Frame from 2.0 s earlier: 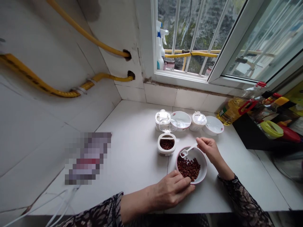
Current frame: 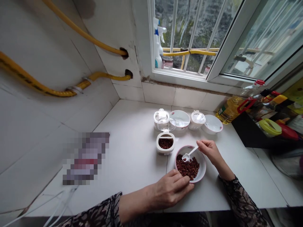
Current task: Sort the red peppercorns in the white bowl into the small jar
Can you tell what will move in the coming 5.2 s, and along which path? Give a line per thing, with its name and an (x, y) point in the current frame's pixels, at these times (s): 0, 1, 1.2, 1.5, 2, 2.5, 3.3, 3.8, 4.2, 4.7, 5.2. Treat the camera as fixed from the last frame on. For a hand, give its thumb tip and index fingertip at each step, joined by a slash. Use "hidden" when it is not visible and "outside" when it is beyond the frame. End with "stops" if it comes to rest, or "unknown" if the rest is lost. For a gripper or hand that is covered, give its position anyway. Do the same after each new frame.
small white plastic spoon: (189, 154) (190, 151) (190, 152) (188, 155) (190, 153) (185, 145) (190, 150) (187, 154) (189, 153) (184, 138) (183, 144)
right hand: (196, 141)/(203, 151) (198, 141)/(203, 151) (195, 144)/(200, 153) (195, 143)/(201, 153) (199, 140)/(203, 150) (195, 133)/(198, 144) (195, 141)/(201, 151) (194, 141)/(199, 152) (194, 140)/(201, 151) (195, 130)/(196, 140) (193, 139)/(194, 146)

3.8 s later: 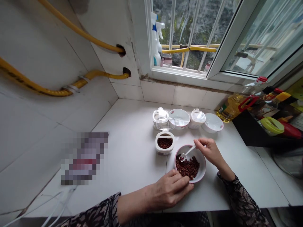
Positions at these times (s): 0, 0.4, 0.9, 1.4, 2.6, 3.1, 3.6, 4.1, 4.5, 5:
small white plastic spoon: (187, 154) (188, 152) (183, 138) (182, 144) (188, 150) (184, 133) (186, 145) (191, 156) (191, 155) (189, 153)
right hand: (194, 140)/(199, 151) (194, 139)/(201, 150) (194, 129)/(195, 139) (193, 139)/(194, 146) (194, 137)/(201, 148) (196, 123)/(197, 135) (195, 136)/(198, 146) (194, 143)/(204, 153) (197, 140)/(203, 150) (195, 138)/(201, 148)

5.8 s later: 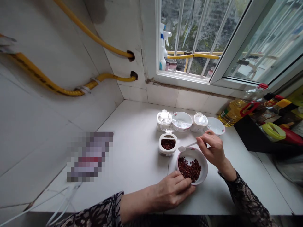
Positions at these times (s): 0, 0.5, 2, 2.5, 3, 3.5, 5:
small white plastic spoon: (187, 146) (189, 156) (190, 149) (177, 142) (193, 154) (192, 158) (175, 143)
right hand: (198, 138)/(201, 148) (195, 144)/(201, 155) (199, 136)/(204, 148) (187, 141)/(187, 147) (197, 144)/(204, 154) (198, 144)/(204, 155) (184, 138)/(186, 146)

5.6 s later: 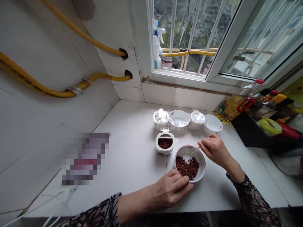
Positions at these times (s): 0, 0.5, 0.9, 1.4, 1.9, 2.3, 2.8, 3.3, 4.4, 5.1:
small white plastic spoon: (196, 151) (193, 153) (191, 155) (174, 139) (190, 151) (190, 157) (192, 155) (180, 138) (186, 153) (190, 150)

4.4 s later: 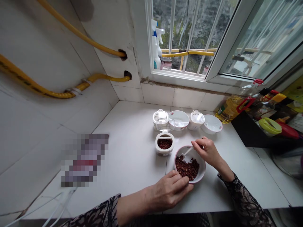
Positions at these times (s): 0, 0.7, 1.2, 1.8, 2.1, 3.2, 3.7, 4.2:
right hand: (191, 142)/(198, 153) (194, 140)/(201, 151) (194, 141)/(200, 152) (194, 142)/(203, 152) (195, 142)/(203, 152) (195, 138)/(199, 148) (193, 145)/(202, 156) (197, 141)/(204, 151)

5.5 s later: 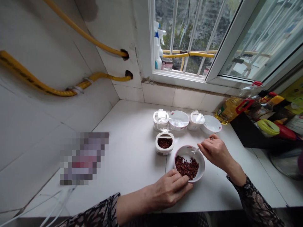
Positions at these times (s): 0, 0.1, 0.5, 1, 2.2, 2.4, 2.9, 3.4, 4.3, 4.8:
small white plastic spoon: (196, 151) (195, 154) (193, 158) (191, 157) (194, 153) (189, 157) (190, 155) (191, 155) (174, 139) (190, 149)
right hand: (199, 144)/(205, 153) (198, 146)/(205, 155) (196, 145)/(205, 156) (197, 143)/(203, 154) (198, 144)/(204, 154) (193, 146)/(201, 157) (198, 141)/(202, 152) (197, 142)/(202, 153) (183, 134)/(185, 143) (197, 140)/(203, 151)

